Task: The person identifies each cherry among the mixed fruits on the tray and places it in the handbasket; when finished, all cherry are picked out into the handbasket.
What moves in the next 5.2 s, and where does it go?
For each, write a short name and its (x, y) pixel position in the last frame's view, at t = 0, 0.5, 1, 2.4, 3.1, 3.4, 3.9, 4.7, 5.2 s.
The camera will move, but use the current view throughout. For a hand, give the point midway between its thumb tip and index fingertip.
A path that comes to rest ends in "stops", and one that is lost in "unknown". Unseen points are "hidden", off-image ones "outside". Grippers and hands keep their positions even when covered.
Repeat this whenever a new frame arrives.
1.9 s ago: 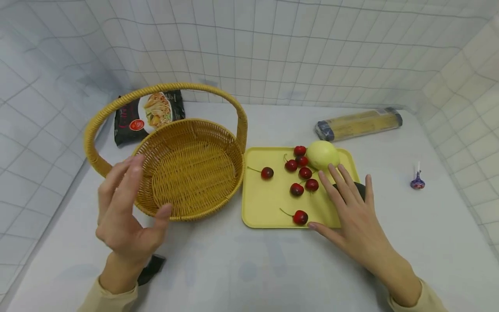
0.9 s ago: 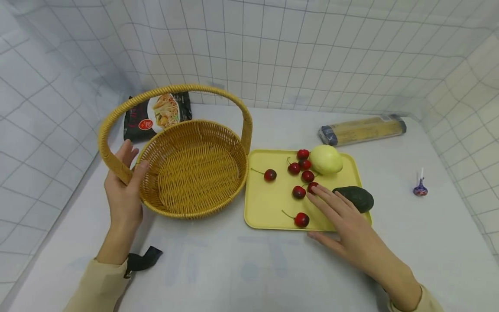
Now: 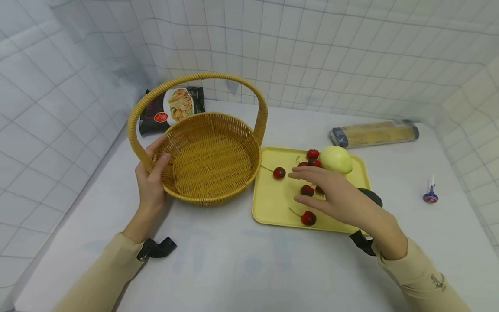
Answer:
red cherry: (279, 173) (279, 173) (277, 174) (252, 151) (243, 147) stops
right hand: (284, 188) (268, 163) (267, 174) (245, 152) (273, 136) (295, 128) (309, 135) (303, 151) (301, 152)

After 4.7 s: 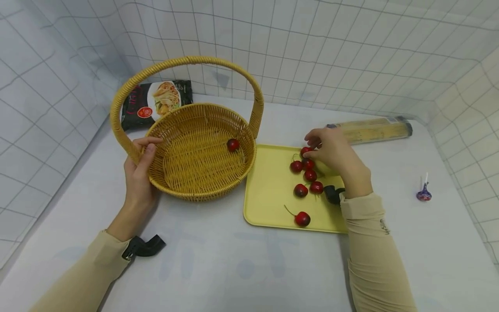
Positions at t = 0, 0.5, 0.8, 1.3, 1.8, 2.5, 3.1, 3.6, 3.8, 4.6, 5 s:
red cherry: (306, 153) (304, 152) (296, 154) (290, 150) (276, 148) (216, 146) stops
red cherry: (296, 166) (296, 166) (296, 166) (296, 166) (296, 166) (296, 166) (296, 166) (296, 166) (296, 166) (279, 172) (265, 168)
right hand: (297, 148) (295, 150) (286, 153) (277, 152) (265, 150) (245, 156) (265, 154) (277, 153) (277, 156) (273, 172) (263, 170)

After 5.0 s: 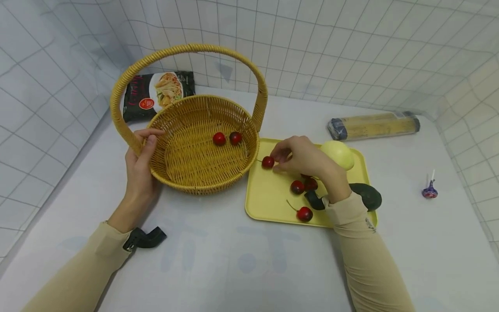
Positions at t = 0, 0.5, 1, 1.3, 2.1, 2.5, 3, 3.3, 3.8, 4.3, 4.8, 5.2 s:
red cherry: (268, 162) (265, 162) (279, 148) (270, 147) (232, 151) stops
red cherry: (311, 163) (311, 163) (311, 163) (311, 163) (311, 163) (311, 163) (311, 163) (311, 163) (312, 163) (311, 159) (304, 149) (281, 144)
right hand: (265, 165) (256, 165) (269, 154) (260, 154) (252, 146) (273, 150) (284, 153) (295, 151) (305, 158) (301, 161) (294, 153) (270, 146)

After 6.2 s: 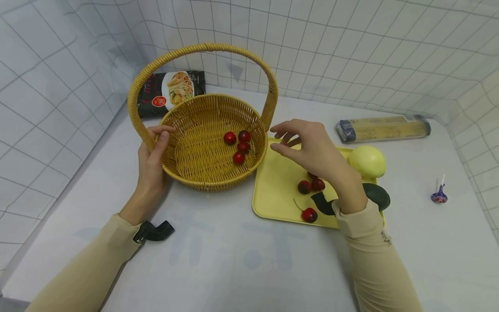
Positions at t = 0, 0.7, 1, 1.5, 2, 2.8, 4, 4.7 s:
red cherry: (313, 175) (313, 175) (313, 175) (313, 175) (309, 170) (299, 157) (245, 146) (233, 150)
right hand: (264, 140) (273, 145) (287, 152) (304, 163) (297, 172) (287, 161) (233, 147) (235, 136)

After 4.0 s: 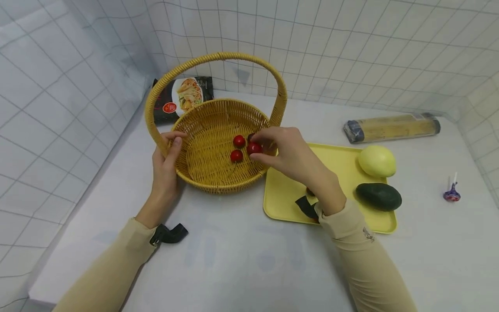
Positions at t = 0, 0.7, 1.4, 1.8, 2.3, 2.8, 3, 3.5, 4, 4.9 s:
red cherry: (254, 149) (243, 153) stops
red cherry: (314, 188) (314, 188) (314, 188) (314, 188) (314, 188) (316, 183) (315, 181) (313, 174) (286, 153) (240, 149)
right hand: (243, 151) (245, 139) (267, 148) (286, 161) (298, 186) (303, 188) (302, 187) (299, 178) (270, 157) (233, 142)

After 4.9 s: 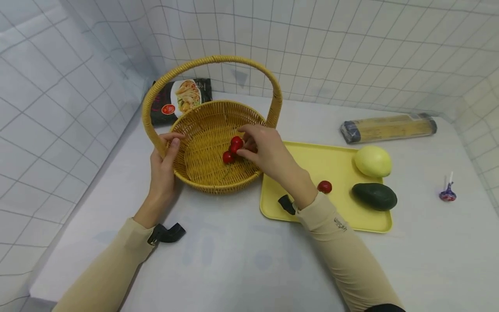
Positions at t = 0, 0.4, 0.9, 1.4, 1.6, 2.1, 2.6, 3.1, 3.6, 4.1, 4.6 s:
red cherry: (234, 149) (218, 149) stops
red cherry: (324, 187) (324, 187) (324, 187) (324, 187) (324, 187) (324, 187) (322, 187) (315, 181) (309, 181) (309, 178) (305, 170)
right hand: (230, 143) (232, 141) (248, 148) (287, 157) (295, 161) (309, 176) (308, 186) (303, 182) (302, 184) (299, 182) (295, 174)

